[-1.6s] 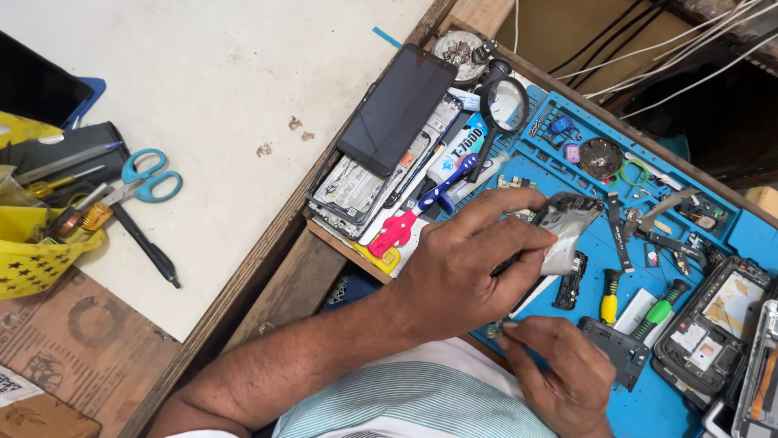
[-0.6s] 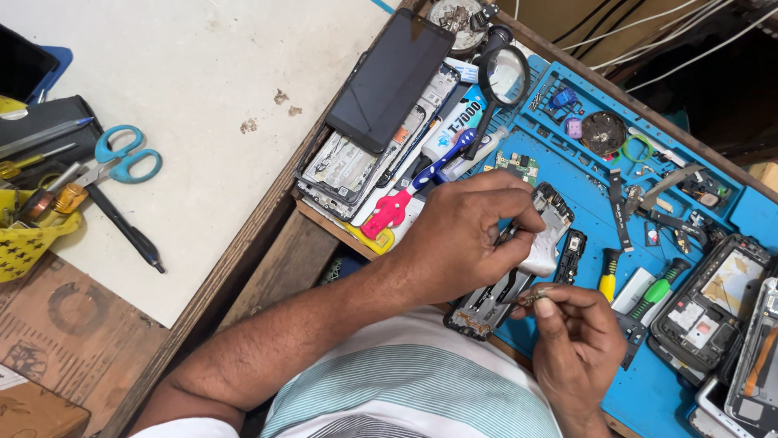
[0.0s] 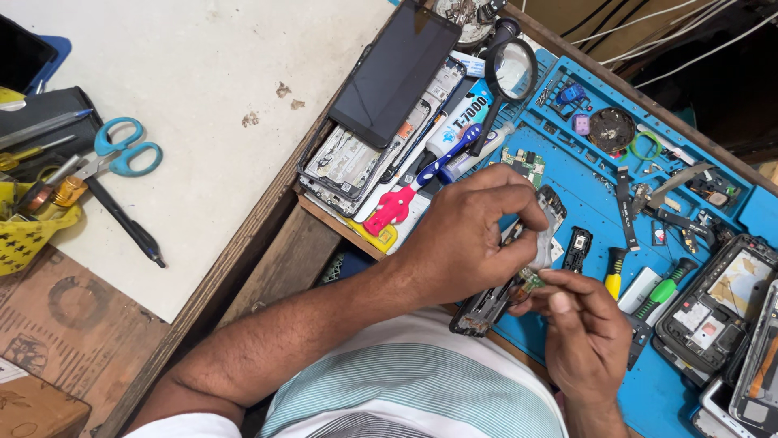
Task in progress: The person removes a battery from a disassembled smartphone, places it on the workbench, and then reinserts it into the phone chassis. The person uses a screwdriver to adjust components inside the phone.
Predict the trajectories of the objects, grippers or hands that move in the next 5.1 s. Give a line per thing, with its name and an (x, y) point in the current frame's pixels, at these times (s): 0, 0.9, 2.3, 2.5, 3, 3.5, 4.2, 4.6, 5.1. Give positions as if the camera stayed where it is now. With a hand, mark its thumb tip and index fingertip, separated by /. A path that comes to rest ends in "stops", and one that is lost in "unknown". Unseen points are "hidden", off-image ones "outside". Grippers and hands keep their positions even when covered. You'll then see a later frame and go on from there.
grey smartphone chassis: (511, 264) (516, 275) (572, 272) (570, 272) (567, 269) (575, 298) (563, 287) (558, 260) (573, 276)
white printed label sheet: (539, 241) (549, 259) (568, 290) (564, 283) (635, 274) (703, 280) (590, 231) (563, 204) (593, 217)
small circuit board with flex cable: (528, 282) (523, 296) hidden hidden (566, 296) (562, 326) (553, 311) (554, 288) (578, 306)
left hand: (535, 237)/(531, 228) (543, 246)/(547, 236) (522, 287)/(600, 249) (533, 290)/(596, 250) (545, 280)/(584, 233) (551, 306)/(593, 227) (552, 281)/(563, 249) (548, 259)/(550, 220) (556, 280)/(569, 236)
right hand: (556, 298)/(548, 274) (550, 305)/(568, 299) (614, 299)/(640, 276) (592, 299)/(611, 269) (641, 282)/(651, 290) (720, 282)/(751, 287) (663, 291)/(677, 275) (564, 303)/(577, 275) (598, 296)/(613, 310)

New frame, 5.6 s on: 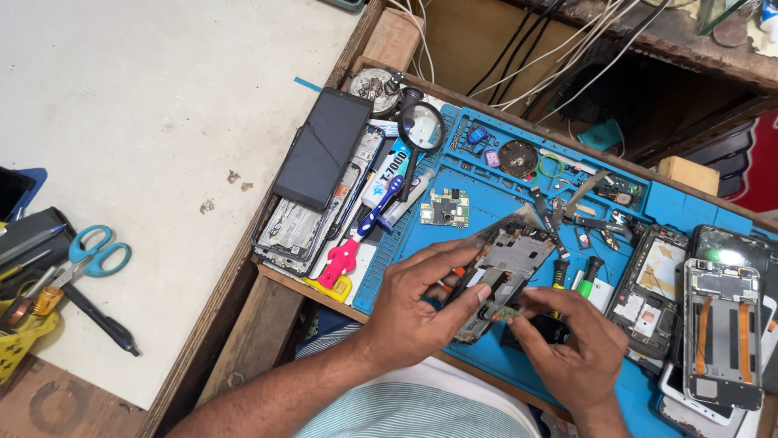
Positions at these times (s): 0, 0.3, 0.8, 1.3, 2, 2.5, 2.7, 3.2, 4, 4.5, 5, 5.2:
grey smartphone chassis: (501, 280) (499, 288) (496, 288) (487, 275) (488, 274) (480, 281) (498, 296) (465, 256) (483, 273) (512, 303) (516, 335) (513, 335)
white printed label sheet: (511, 221) (512, 228) (515, 224) (503, 210) (500, 222) (499, 229) (520, 244) hidden hidden hidden (532, 281) (542, 283)
small circuit board with flex cable: (504, 315) (511, 320) (539, 327) (507, 297) (486, 335) hidden hidden hidden (582, 212) stops
left hand: (483, 294)/(481, 251) (484, 297)/(487, 253) (478, 296)/(483, 254) (477, 279)/(475, 238) (472, 286)/(472, 251) (471, 290)/(476, 249) (480, 307)/(483, 266) (452, 255)/(447, 217) (475, 269)/(478, 234) (489, 288)/(504, 268) (501, 320)/(514, 291) (502, 323)/(515, 293)
right hand: (512, 314)/(531, 287) (516, 308)/(531, 311) (559, 306)/(573, 315) (521, 328)/(557, 294) (469, 338)/(485, 316) (496, 326)/(499, 318) (543, 328)/(541, 324) (686, 265)/(692, 258) (583, 248)/(590, 227) (558, 292)/(561, 266) (593, 300)/(594, 276) (598, 300)/(594, 271)

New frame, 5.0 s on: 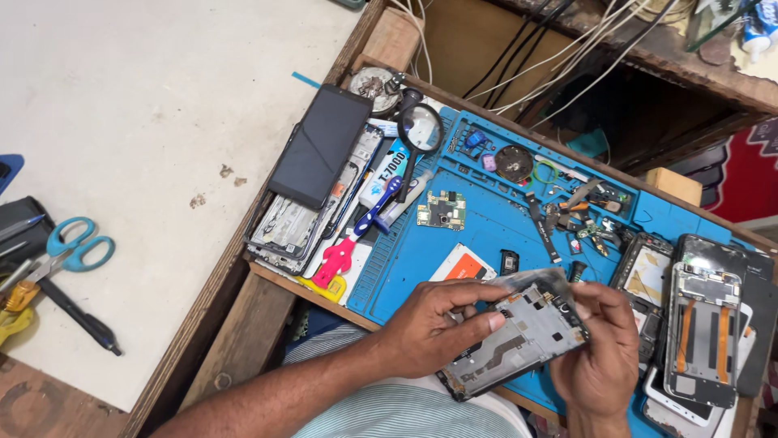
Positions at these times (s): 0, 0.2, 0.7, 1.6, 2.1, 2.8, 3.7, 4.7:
grey smartphone chassis: (511, 338) (507, 338) (505, 339) (490, 283) (484, 280) (485, 280) (478, 280) (474, 270)
white printed label sheet: (529, 285) (537, 287) (526, 287) (493, 295) (486, 296) (482, 299) (520, 301) (483, 291)
left hand: (498, 323)/(510, 295) (499, 326)/(511, 296) (498, 325)/(510, 302) (462, 265)/(476, 243) (458, 259)/(476, 238) (467, 271)/(480, 245) (456, 258)/(470, 237) (442, 247)/(456, 228)
right hand: (585, 304)/(586, 281) (590, 305)/(586, 276) (576, 299)/(572, 267) (481, 341)/(483, 339) (487, 342)/(494, 342) (523, 329)/(535, 310) (566, 332)/(560, 313) (511, 326)/(506, 309)

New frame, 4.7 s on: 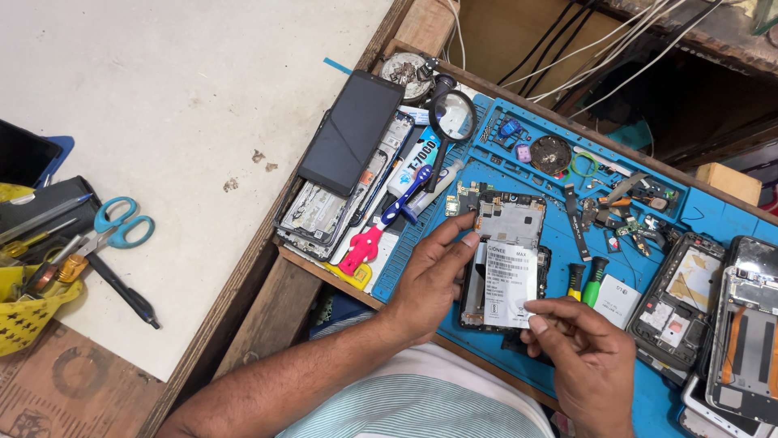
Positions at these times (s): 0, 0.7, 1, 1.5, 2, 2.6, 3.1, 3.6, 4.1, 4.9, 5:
grey smartphone chassis: (503, 264) (506, 268) (506, 267) (506, 267) (506, 268) (507, 269) (505, 268) (513, 276) (536, 294) (513, 288) (529, 278)
white printed label sheet: (511, 286) (508, 287) (508, 291) (516, 299) (510, 288) (503, 288) (501, 288) (506, 294) (527, 313) (507, 305) (521, 296)
left hand: (470, 240)/(486, 220) (475, 242)/(494, 224) (473, 239)/(494, 223) (476, 240)/(498, 225) (475, 240)/(498, 225) (486, 254)/(498, 223) (486, 262)/(494, 222) (492, 268)/(502, 224) (519, 314)/(519, 236) (503, 271)/(506, 217) (508, 293)/(508, 223)
right hand: (539, 323)/(535, 306) (538, 324)/(535, 304) (542, 326)/(537, 305) (554, 336)/(550, 318) (535, 327)/(534, 309) (530, 328)/(532, 306) (521, 327)/(525, 304) (533, 317)/(559, 275) (554, 314)/(564, 297) (517, 342)/(552, 272) (532, 332)/(567, 267)

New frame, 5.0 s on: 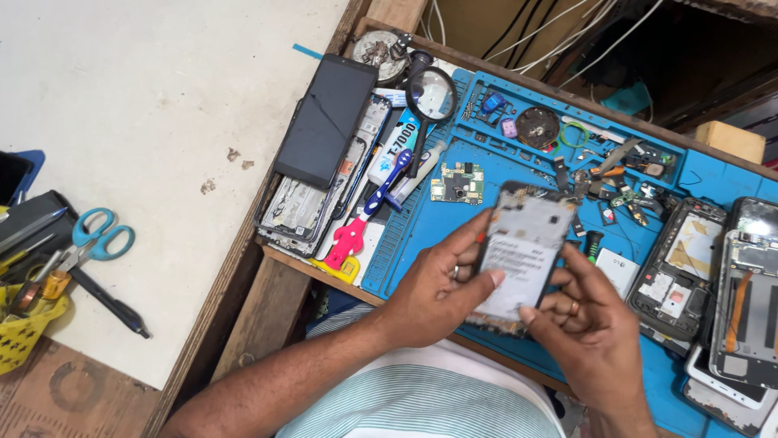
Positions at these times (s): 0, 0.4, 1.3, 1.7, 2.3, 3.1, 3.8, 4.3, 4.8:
grey smartphone chassis: (520, 259) (560, 253) (507, 277) (508, 281) (497, 286) (494, 296) (511, 289) (679, 260) (686, 264)
white printed label sheet: (513, 277) (547, 273) (502, 294) (501, 300) (491, 304) (486, 311) (503, 303) (655, 278) (673, 277)
left hand: (498, 276)/(494, 203) (502, 299)/(518, 234) (487, 263)/(500, 239) (488, 267)/(488, 258) (478, 251)/(465, 218) (472, 245)/(464, 222) (468, 236)/(469, 231) (454, 215)/(458, 214) (456, 193)/(457, 188)
right hand: (528, 313)/(560, 244) (526, 303)/(575, 244) (521, 320)/(541, 252) (525, 313)/(541, 256) (516, 316)/(537, 263) (497, 326)/(534, 278) (518, 314)/(556, 269) (683, 296)/(721, 250) (695, 307)/(694, 280)

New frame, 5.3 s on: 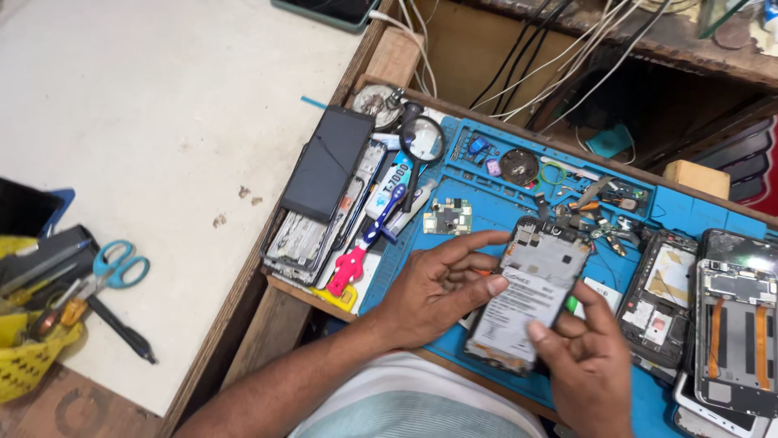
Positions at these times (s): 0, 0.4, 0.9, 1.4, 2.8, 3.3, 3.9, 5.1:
grey smartphone chassis: (529, 294) (513, 298) (495, 323) (493, 336) (538, 317) (527, 316) (505, 311) (503, 254)
white printed label sheet: (519, 315) (502, 318) (491, 337) (490, 349) (536, 334) (526, 333) (501, 331) (501, 272)
left hand: (496, 286)/(507, 239) (476, 289)/(482, 244) (477, 276)/(481, 247) (469, 280)/(471, 260) (439, 205)/(439, 201) (439, 223)/(439, 220) (477, 263)/(485, 241) (465, 275)/(467, 238)
right hand: (542, 328)/(566, 284) (517, 335)/(542, 291) (512, 348)/(534, 295) (511, 355)/(533, 305) (557, 333)/(577, 288) (548, 332)/(563, 285) (524, 334)/(539, 291) (524, 325)/(538, 274)

